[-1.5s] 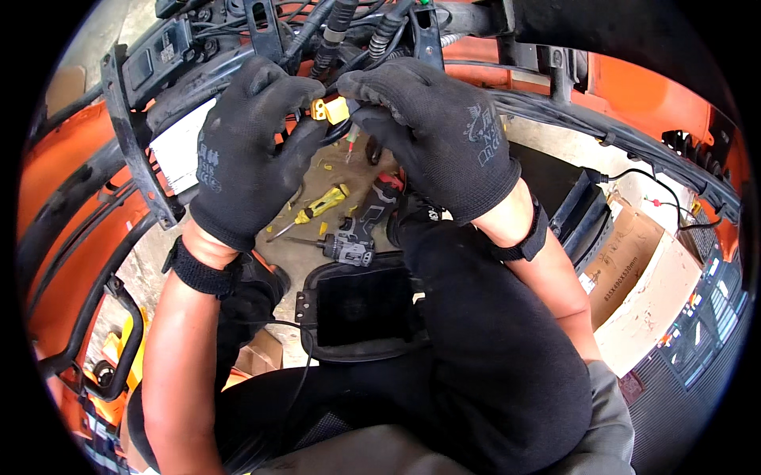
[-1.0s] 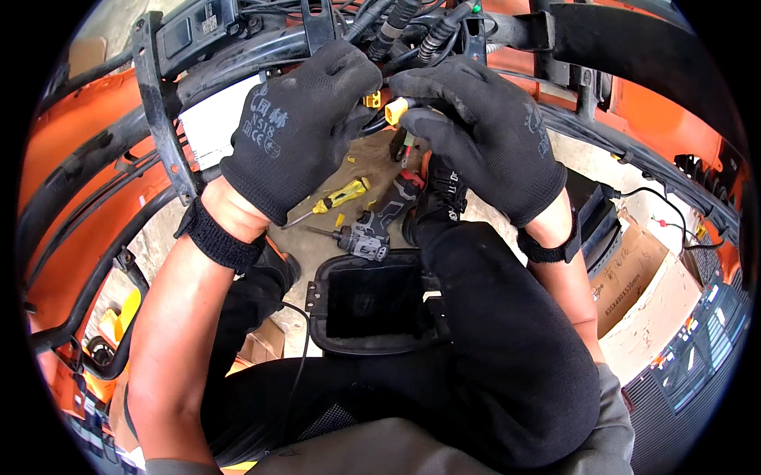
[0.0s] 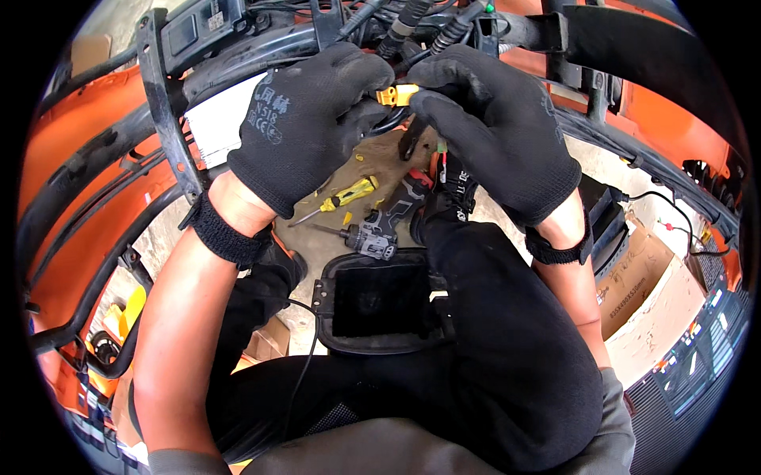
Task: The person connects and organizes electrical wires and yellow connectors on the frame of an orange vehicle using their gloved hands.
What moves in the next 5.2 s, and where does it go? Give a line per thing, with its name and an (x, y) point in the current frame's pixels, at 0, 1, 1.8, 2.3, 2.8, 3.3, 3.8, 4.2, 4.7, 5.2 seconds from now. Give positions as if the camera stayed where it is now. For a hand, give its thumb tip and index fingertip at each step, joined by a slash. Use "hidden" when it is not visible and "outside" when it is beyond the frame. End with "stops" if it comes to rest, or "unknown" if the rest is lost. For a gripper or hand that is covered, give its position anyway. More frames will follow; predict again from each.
yellow connector plug: (407, 94) (406, 90) (408, 90) (394, 90) (386, 89) (391, 79) (384, 80) stops
left hand: (375, 110)/(378, 80) (379, 101)/(379, 81) (378, 104)/(383, 79) (371, 100)/(373, 78) (370, 100)/(369, 81) (375, 95)/(375, 68) (358, 91)/(359, 74) (321, 100)/(308, 98) (357, 161)/(359, 151) (375, 154)/(377, 144)
right hand: (421, 100)/(426, 87) (420, 100)/(425, 81) (424, 100)/(423, 78) (454, 98)/(446, 74) (440, 87)/(437, 68) (462, 138)/(459, 121) (417, 148)/(404, 130) (410, 139)/(387, 126) (394, 127)/(366, 137) (387, 148)/(361, 135)

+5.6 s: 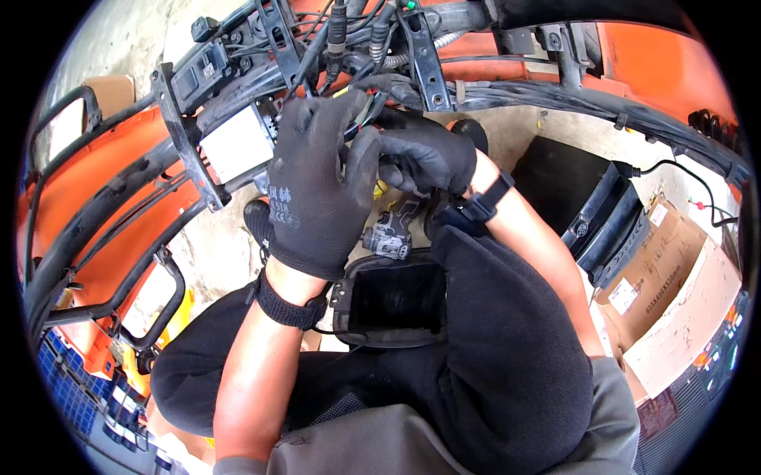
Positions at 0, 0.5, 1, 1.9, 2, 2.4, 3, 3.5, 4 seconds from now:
black sleeved wire bundle: (390, 85) (401, 92) (383, 86) (417, 88) (414, 89) (403, 102) (394, 100) (404, 96) (401, 95)
left hand: (359, 134)/(358, 100) (375, 95)/(373, 74) (378, 88)/(376, 75) (382, 78)/(374, 53) (382, 82)/(373, 63) (376, 100)/(380, 79) (373, 100)/(386, 78) (364, 106)/(379, 77) (366, 106)/(380, 77)
right hand: (370, 145)/(355, 142) (408, 119)/(418, 87) (406, 95)/(406, 77) (423, 105)/(424, 87) (428, 118)/(436, 105) (410, 82)/(383, 120) (409, 94)/(390, 126) (392, 110)/(380, 137) (396, 109)/(383, 138)

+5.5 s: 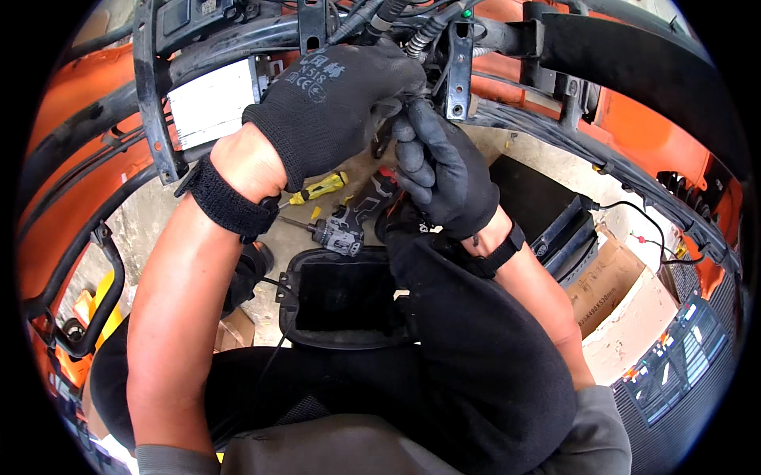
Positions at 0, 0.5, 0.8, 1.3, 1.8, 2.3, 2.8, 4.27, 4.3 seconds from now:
black sleeved wire bundle: (405, 102) (409, 109) (406, 107) (407, 99) (405, 98) (404, 100) (414, 97) (411, 82) (411, 82)
left hand: (381, 100)/(417, 72) (378, 106)/(408, 77) (373, 106)/(409, 77) (371, 96)/(409, 71) (386, 103)/(411, 72) (384, 101)/(409, 73) (376, 104)/(412, 79) (306, 204)/(298, 190) (305, 203)/(298, 188)
right hand: (429, 108)/(400, 133) (434, 101)/(396, 120) (437, 95)/(395, 124) (427, 101)/(390, 130) (423, 102)/(392, 125) (421, 105)/(393, 134) (408, 114)/(390, 137) (400, 233)/(396, 208) (398, 232)/(395, 207)

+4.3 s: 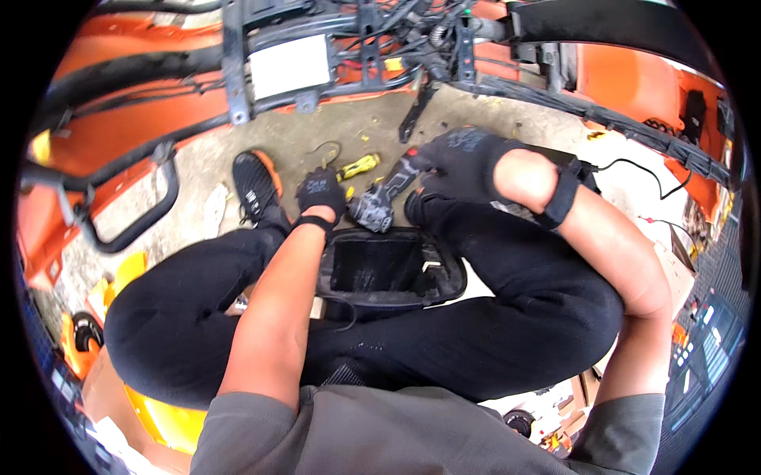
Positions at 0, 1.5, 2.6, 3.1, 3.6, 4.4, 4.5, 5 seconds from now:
left hand: (339, 189)/(332, 176) (451, 59)/(449, 78) outside/(182, 451) (230, 320)/(231, 316) (262, 303)/(264, 301) (274, 290)/(274, 289) (270, 284)/(270, 282) (265, 288)/(256, 285)
right hand: (430, 182)/(425, 167) (466, 159)/(452, 140) (497, 107)/(486, 89) (493, 107)/(483, 94) (538, 75)/(530, 66) (562, 34)/(549, 53) (568, 37)/(556, 52) (560, 34)/(551, 49)

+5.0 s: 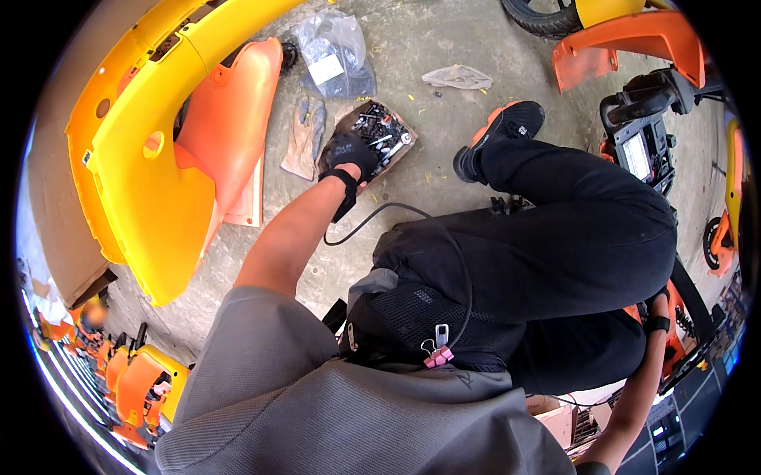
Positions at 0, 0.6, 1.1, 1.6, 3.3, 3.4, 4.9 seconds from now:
left hand: (368, 152)/(356, 139) (367, 173)/(374, 171) (348, 155)/(352, 156) (367, 169)/(383, 154) (348, 155)/(349, 152) (353, 157)/(353, 155) (347, 143)/(344, 140)
right hand: (660, 265)/(648, 263) (659, 264)/(646, 263) (659, 270)/(650, 267) (661, 266)/(648, 265) (661, 270)/(649, 269) (660, 272)/(647, 271) (640, 256)/(639, 246)

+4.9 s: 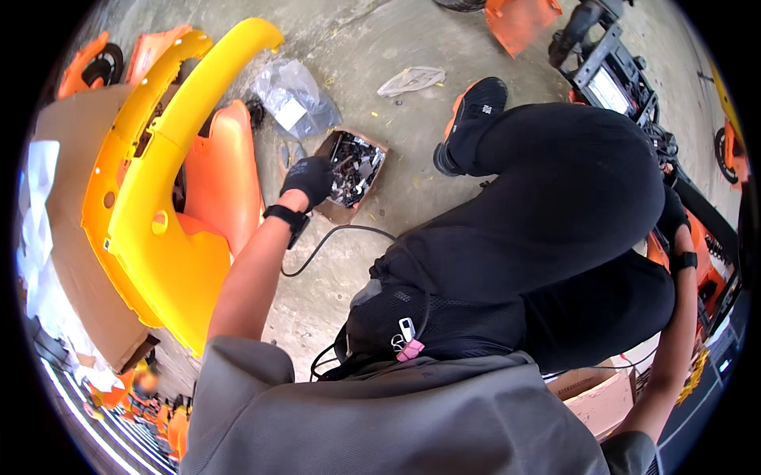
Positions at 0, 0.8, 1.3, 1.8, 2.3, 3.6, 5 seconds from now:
black sleeved wire bundle: hidden (641, 167) (641, 167) (641, 167) (640, 157) (626, 163) (620, 171)
thin metal pick: hidden (697, 152) (692, 197) hidden hidden (622, 178) hidden
left hand: (331, 173)/(328, 170) (698, 130)/(707, 132) (703, 190)/(704, 181) unknown
right hand: (652, 197)/(648, 188) (713, 229)/(722, 206) (691, 214)/(687, 202) (623, 186)/(618, 187) (625, 190)/(620, 182) (623, 189)/(614, 179) (642, 180)/(647, 169)

